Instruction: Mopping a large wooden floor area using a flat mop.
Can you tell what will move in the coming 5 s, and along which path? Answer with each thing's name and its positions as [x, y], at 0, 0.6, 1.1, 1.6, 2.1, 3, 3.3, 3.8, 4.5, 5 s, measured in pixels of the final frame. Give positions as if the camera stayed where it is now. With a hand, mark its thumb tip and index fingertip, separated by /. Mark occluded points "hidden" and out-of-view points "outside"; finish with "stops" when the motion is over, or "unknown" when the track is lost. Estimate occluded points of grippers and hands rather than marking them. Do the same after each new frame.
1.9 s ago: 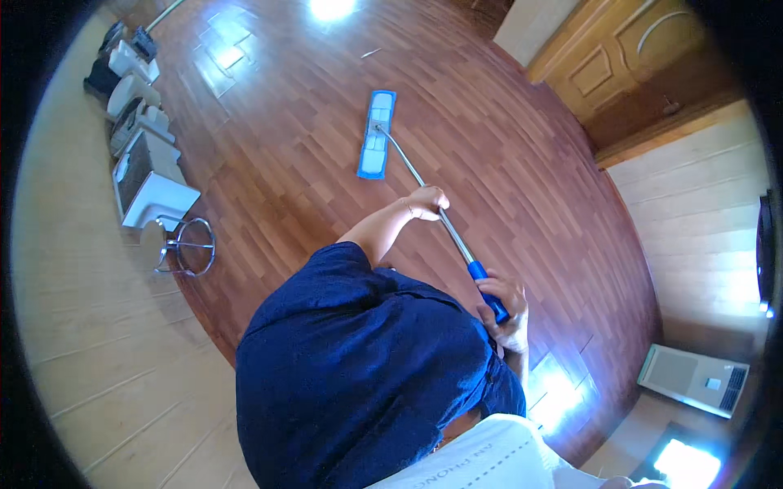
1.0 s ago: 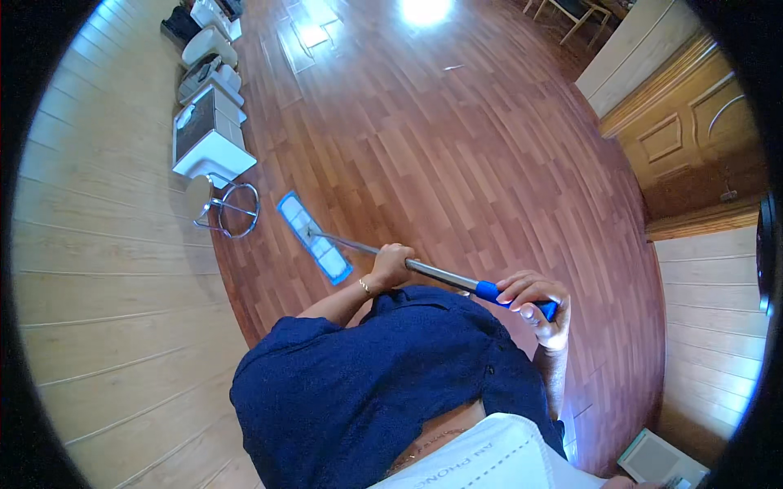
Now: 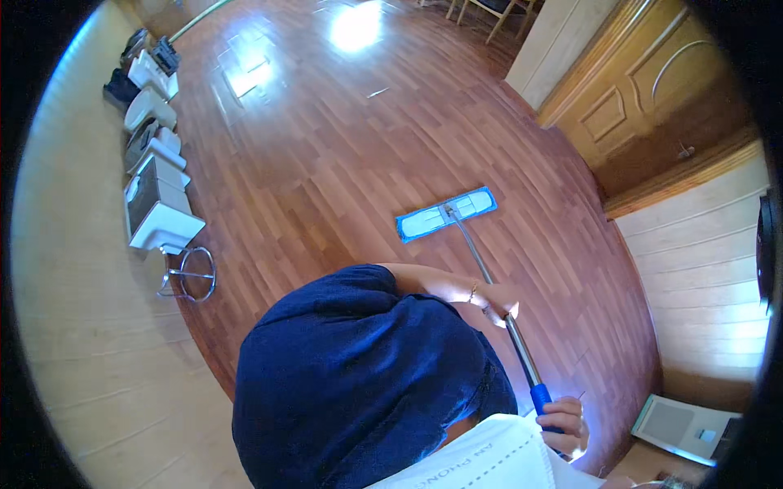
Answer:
blue flat mop with metal handle: [485, 273] [438, 199] [327, 171] [260, 232] [275, 265] [401, 233] [340, 226] [418, 245] [531, 358] [547, 347]
left hand: [498, 323]/[497, 318] [457, 244]/[457, 238] [366, 199]/[362, 196] [314, 234]/[304, 238] [336, 257]/[327, 263] [354, 271]/[360, 249] [210, 321]/[165, 230] [274, 237]/[270, 215] [529, 352]/[540, 349] [548, 357]/[561, 353]
right hand: [534, 451]/[542, 439] [492, 312]/[495, 314] [388, 239]/[391, 237] [342, 271]/[345, 266] [384, 291]/[388, 286] [337, 318]/[318, 298] [346, 243]/[351, 234] [401, 254]/[404, 252] [513, 355]/[515, 358] [520, 332]/[524, 339]

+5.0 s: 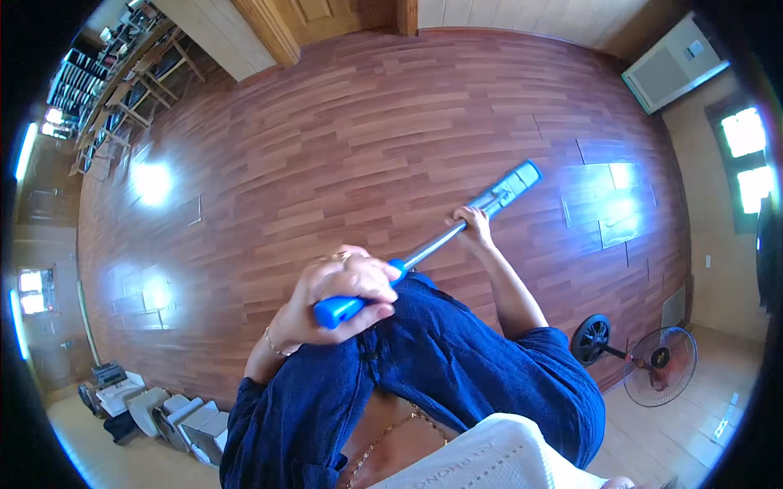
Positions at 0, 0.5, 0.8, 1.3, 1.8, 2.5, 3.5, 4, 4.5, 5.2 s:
blue flat mop with metal handle: [451, 231] [305, 226] [289, 207] [412, 131] [509, 115] [462, 72] [328, 191] [339, 197] [385, 108] [435, 77]
left hand: [391, 312]/[390, 301] [260, 397]/[192, 355] [245, 355]/[198, 303] [362, 168]/[352, 142] [474, 97]/[478, 88] [467, 79]/[459, 69] [453, 118]/[396, 114] [479, 142]/[408, 133] [446, 86]/[394, 84] [443, 69]/[431, 66]
right hand: [445, 224]/[456, 222] [320, 237]/[321, 228] [309, 222]/[312, 219] [422, 153]/[430, 149] [509, 138]/[511, 133] [458, 86]/[460, 84] [348, 239]/[339, 228] [357, 239]/[350, 230] [386, 149]/[386, 139] [429, 106]/[434, 102]

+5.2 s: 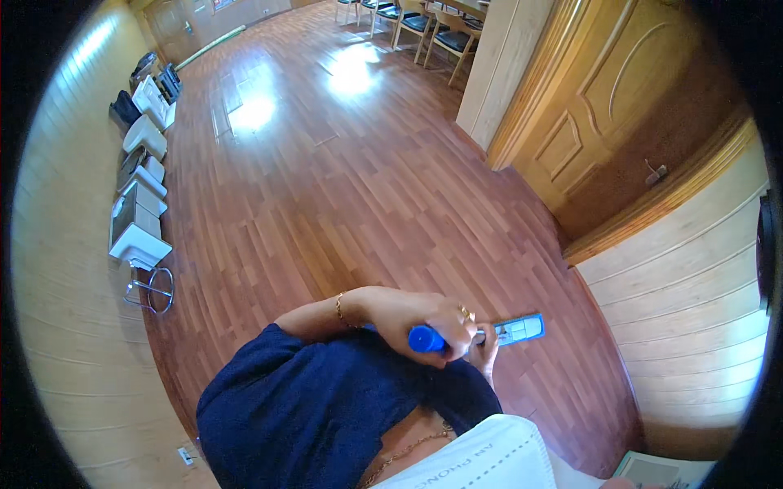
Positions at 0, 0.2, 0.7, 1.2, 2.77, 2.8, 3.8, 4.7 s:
blue flat mop with metal handle: [480, 336] [465, 333] [409, 304] [387, 220] [270, 194] [269, 196] [378, 200] [295, 250]
left hand: [444, 369]/[444, 357] [422, 361]/[418, 349] [340, 309]/[338, 299] [324, 227]/[326, 220] [257, 199]/[247, 201] [254, 201]/[245, 204] [326, 197]/[322, 195] [228, 269]/[218, 269]
right hand: [468, 330]/[474, 333] [460, 329]/[466, 332] [419, 306]/[425, 306] [395, 231]/[401, 231] [281, 222]/[280, 219] [281, 223]/[280, 221] [390, 218]/[393, 214] [316, 262]/[318, 256]

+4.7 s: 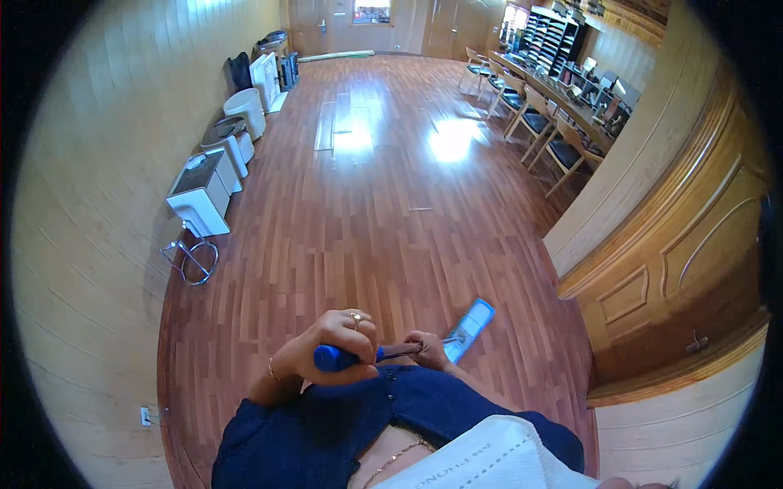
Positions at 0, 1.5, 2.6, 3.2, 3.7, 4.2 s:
blue flat mop with metal handle: [411, 348] [406, 412] [441, 419] [414, 340] [368, 268] [336, 277]
left hand: [378, 373]/[365, 368] [444, 412]/[430, 410] [481, 438]/[475, 429] [448, 371]/[442, 367] [391, 299]/[390, 293] [360, 301]/[362, 298]
right hand: [404, 351]/[407, 345] [442, 388]/[436, 370] outside [486, 435]/[494, 437] [383, 335]/[391, 329] [352, 353]/[360, 349]

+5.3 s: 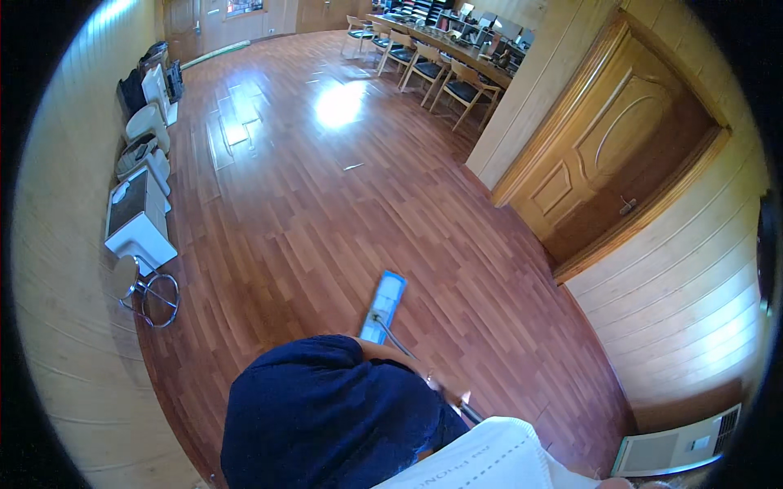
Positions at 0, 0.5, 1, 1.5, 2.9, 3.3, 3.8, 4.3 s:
blue flat mop with metal handle: [409, 355] [380, 332] [297, 278] [293, 318] [313, 358] [237, 375] [235, 382] [245, 324]
left hand: [450, 389]/[440, 378] [416, 380]/[409, 372] [334, 305]/[329, 304] [297, 320]/[297, 320] [377, 383]/[369, 378] [301, 375]/[296, 377] [266, 373]/[258, 383] [264, 331]/[263, 328]
right hand: [527, 437]/[527, 430] [497, 431]/[497, 420] [385, 341]/[384, 342] [362, 344]/[361, 341] [533, 461]/[515, 444] [399, 416]/[365, 404] [297, 398]/[284, 390] [275, 388]/[276, 383]

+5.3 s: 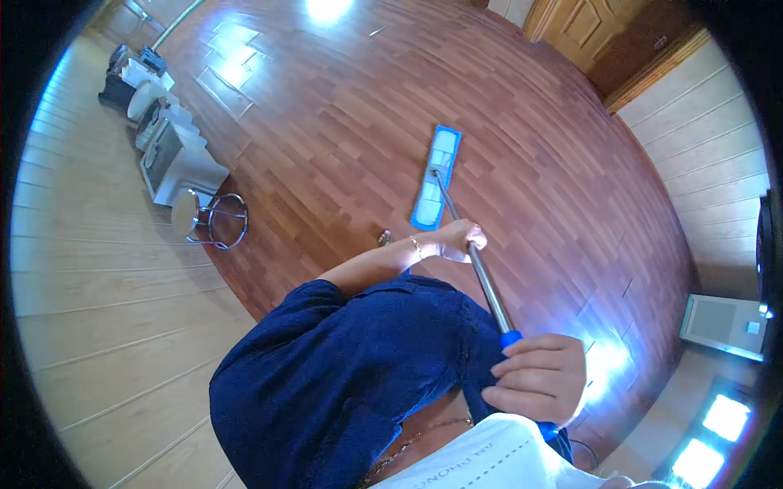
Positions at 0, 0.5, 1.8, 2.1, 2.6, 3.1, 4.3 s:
blue flat mop with metal handle: [455, 215] [416, 250] [275, 236] [287, 254] [231, 243] [233, 244] [464, 330]
left hand: [476, 259]/[466, 245] [459, 293]/[451, 279] [326, 229]/[311, 231] [349, 251]/[343, 242] [141, 328]/[121, 232] [114, 326]/[104, 310] [403, 315]/[414, 313]
right hand: [483, 427]/[494, 392] [520, 470]/[524, 436] [254, 322]/[259, 313] [209, 393]/[199, 360] [223, 262]/[230, 248] [271, 251]/[271, 247] [460, 318]/[462, 330]

